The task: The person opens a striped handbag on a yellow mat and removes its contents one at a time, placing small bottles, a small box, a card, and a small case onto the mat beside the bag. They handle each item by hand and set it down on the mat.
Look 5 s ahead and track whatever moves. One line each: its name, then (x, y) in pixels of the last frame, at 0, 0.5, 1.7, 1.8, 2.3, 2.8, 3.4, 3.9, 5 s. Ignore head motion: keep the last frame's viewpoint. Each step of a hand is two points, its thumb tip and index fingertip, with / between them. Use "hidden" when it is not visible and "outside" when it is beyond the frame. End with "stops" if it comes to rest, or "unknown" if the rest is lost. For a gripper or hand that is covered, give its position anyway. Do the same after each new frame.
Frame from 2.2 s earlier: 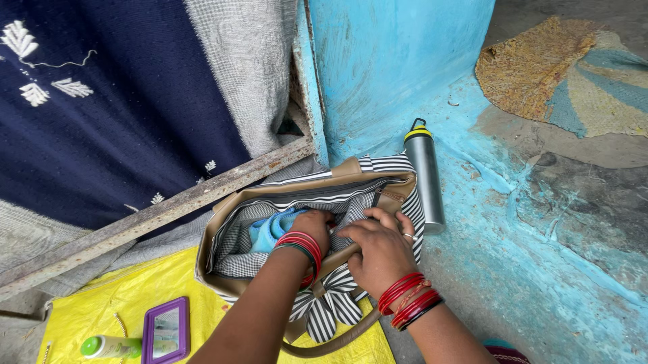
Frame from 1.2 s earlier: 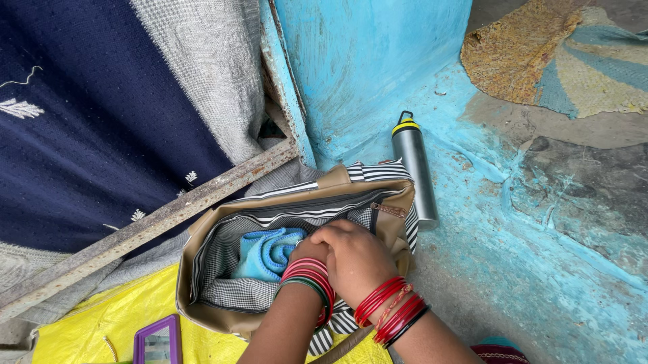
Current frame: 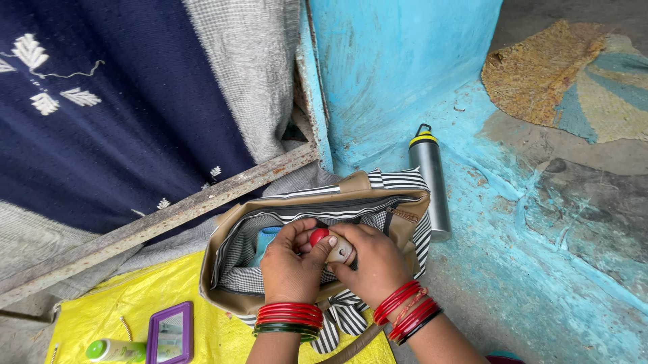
small cream bottle with red cap: (332, 246) (332, 240) (199, 324) (178, 328) outside (80, 345) (102, 314) hidden hidden
left hand: (331, 241)/(314, 226) (325, 255)/(315, 226) (188, 343)/(173, 300) (159, 356)/(156, 315) outside/(54, 349) outside outside outside outside
right hand: (331, 266)/(333, 228) (330, 264)/(336, 231) outside/(196, 280) outside/(179, 290) outside/(88, 338) (59, 353)/(75, 324) (94, 320)/(95, 301) outside/(68, 361) outside

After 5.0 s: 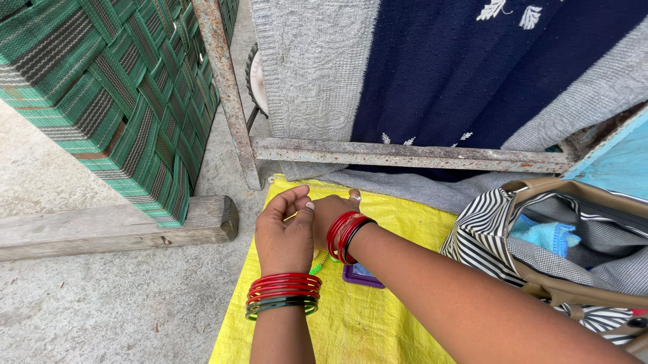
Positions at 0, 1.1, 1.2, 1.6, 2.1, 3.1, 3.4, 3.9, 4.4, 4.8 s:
light blue cloth: (545, 235) (545, 235) (545, 235) (545, 235) (528, 243) (575, 246) (539, 263) (525, 274) (455, 297) (429, 318)
left hand: (308, 205)/(306, 190) (410, 240)/(408, 226) (430, 248)/(425, 236) (481, 251)/(473, 240) (504, 266)/(497, 247) (510, 263)/(504, 274) (549, 292)/(524, 272) (549, 318)/(544, 229) (451, 299)/(440, 286) (443, 280)/(421, 230)
right hand: (302, 239)/(309, 234) (463, 264)/(467, 241) (496, 263)/(495, 245) (584, 258)/(578, 245) (564, 288)/(556, 282) outside (620, 284)/(612, 223) (602, 300)/(590, 230) (495, 314)/(502, 250) (446, 322)/(434, 291)

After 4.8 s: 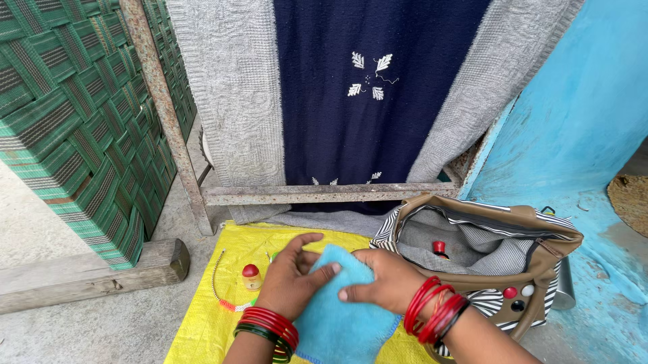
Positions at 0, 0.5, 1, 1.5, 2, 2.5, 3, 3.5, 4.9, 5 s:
light blue cloth: (342, 308) (339, 261) (315, 247) (328, 250) (346, 254) (334, 277) (288, 245) (225, 310) (217, 321) (217, 321)
left hand: (336, 267)/(324, 237) (320, 242)/(313, 252) (291, 234)/(285, 231) (308, 253)/(299, 239) (334, 292)/(333, 262) (331, 259)/(300, 225) (288, 249)/(279, 243) (197, 240)/(140, 224) (194, 236)/(155, 220) (193, 237)/(156, 221)
right hand: (342, 298)/(340, 283) (349, 242)/(340, 239) (326, 244)/(322, 246) (361, 212)/(333, 231) (346, 236)/(346, 232) (326, 272)/(320, 252) (303, 253)/(311, 229) (243, 310)/(223, 295) outside/(220, 348) outside/(220, 359)

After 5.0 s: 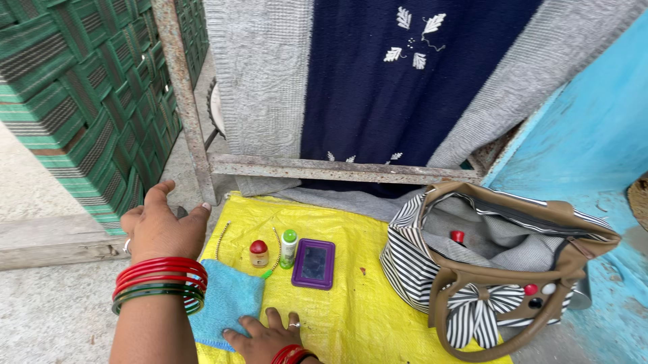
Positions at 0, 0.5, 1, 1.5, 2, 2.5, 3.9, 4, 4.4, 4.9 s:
dark bottle with red cap: (458, 240) (458, 240) (458, 240) (458, 240) (461, 242) (465, 245) (507, 237) (507, 235) (482, 240) (455, 248)
left hand: (205, 209)/(163, 187) (208, 213)/(177, 185) (328, 238)/(324, 210) (386, 250)/(384, 229) (399, 243)/(393, 223) (405, 244)/(398, 223) (424, 250)/(418, 232) (429, 251)/(423, 232) (471, 263)/(451, 227) (455, 264)/(447, 241)
right hand: (234, 363)/(226, 336) (300, 358)/(286, 311) (476, 272)/(477, 243) (494, 247)/(492, 230) (452, 250)/(454, 231) (461, 252)/(462, 238) (512, 224)/(522, 210) (512, 222)/(523, 208) (493, 225)/(494, 208) (458, 249)/(459, 216)

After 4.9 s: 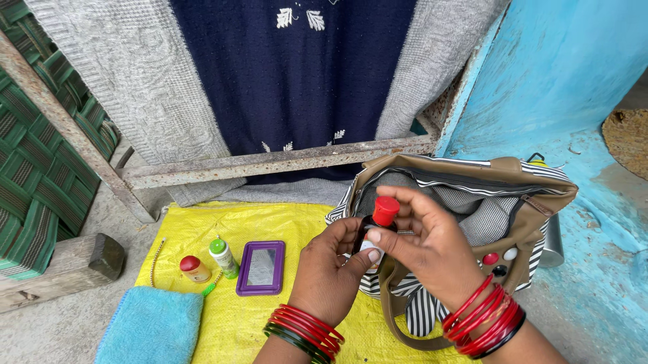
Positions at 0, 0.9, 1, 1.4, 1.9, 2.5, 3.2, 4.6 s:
dark bottle with red cap: (375, 235) (302, 279) (281, 274) (219, 226) (164, 215) (155, 227) (143, 243) (143, 243)
white bottle with green cap: (224, 258) (224, 258) (224, 258) (224, 258) (224, 258) (224, 258) (224, 258) (206, 253)
left hand: (378, 252)/(371, 226) (199, 262)/(193, 239) (180, 252)/(173, 233) (150, 224)/(140, 211) (149, 216)/(138, 204) (140, 214)/(125, 202) (138, 214)/(127, 202) (143, 215)/(134, 203)
right hand: (375, 235)/(379, 196) (316, 275)/(319, 251) (298, 270)/(304, 251) (242, 225)/(253, 202) (193, 216)/(200, 198) (171, 235)/(185, 227) (186, 243)/(195, 216) (222, 257)/(212, 235)

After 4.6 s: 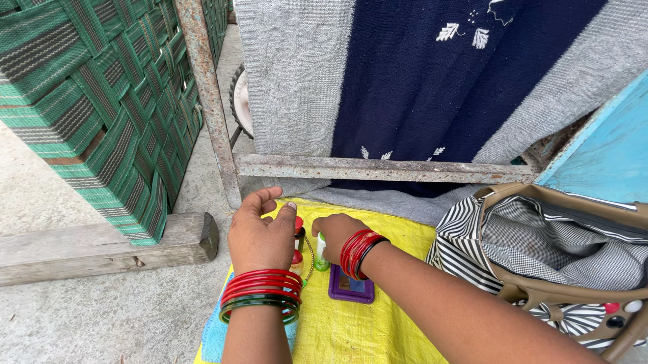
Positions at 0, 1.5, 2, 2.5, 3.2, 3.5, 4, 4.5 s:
purple-framed mirror: (351, 278) (351, 278) (351, 278) (349, 275) (345, 263) stops
left hand: (290, 205)/(278, 192) (293, 206)/(281, 194) (293, 206)/(283, 195) (294, 208)/(283, 196) (295, 209)/(284, 197) (296, 210)/(285, 198) (298, 215)/(287, 201) (307, 223)/(297, 211)
right hand: (327, 256)/(316, 232) (296, 267)/(305, 261) (347, 280)/(353, 238) (349, 310)/(344, 273) (346, 295)/(339, 260) (347, 294)/(340, 257) (351, 305)/(357, 250) (363, 337)/(363, 271)

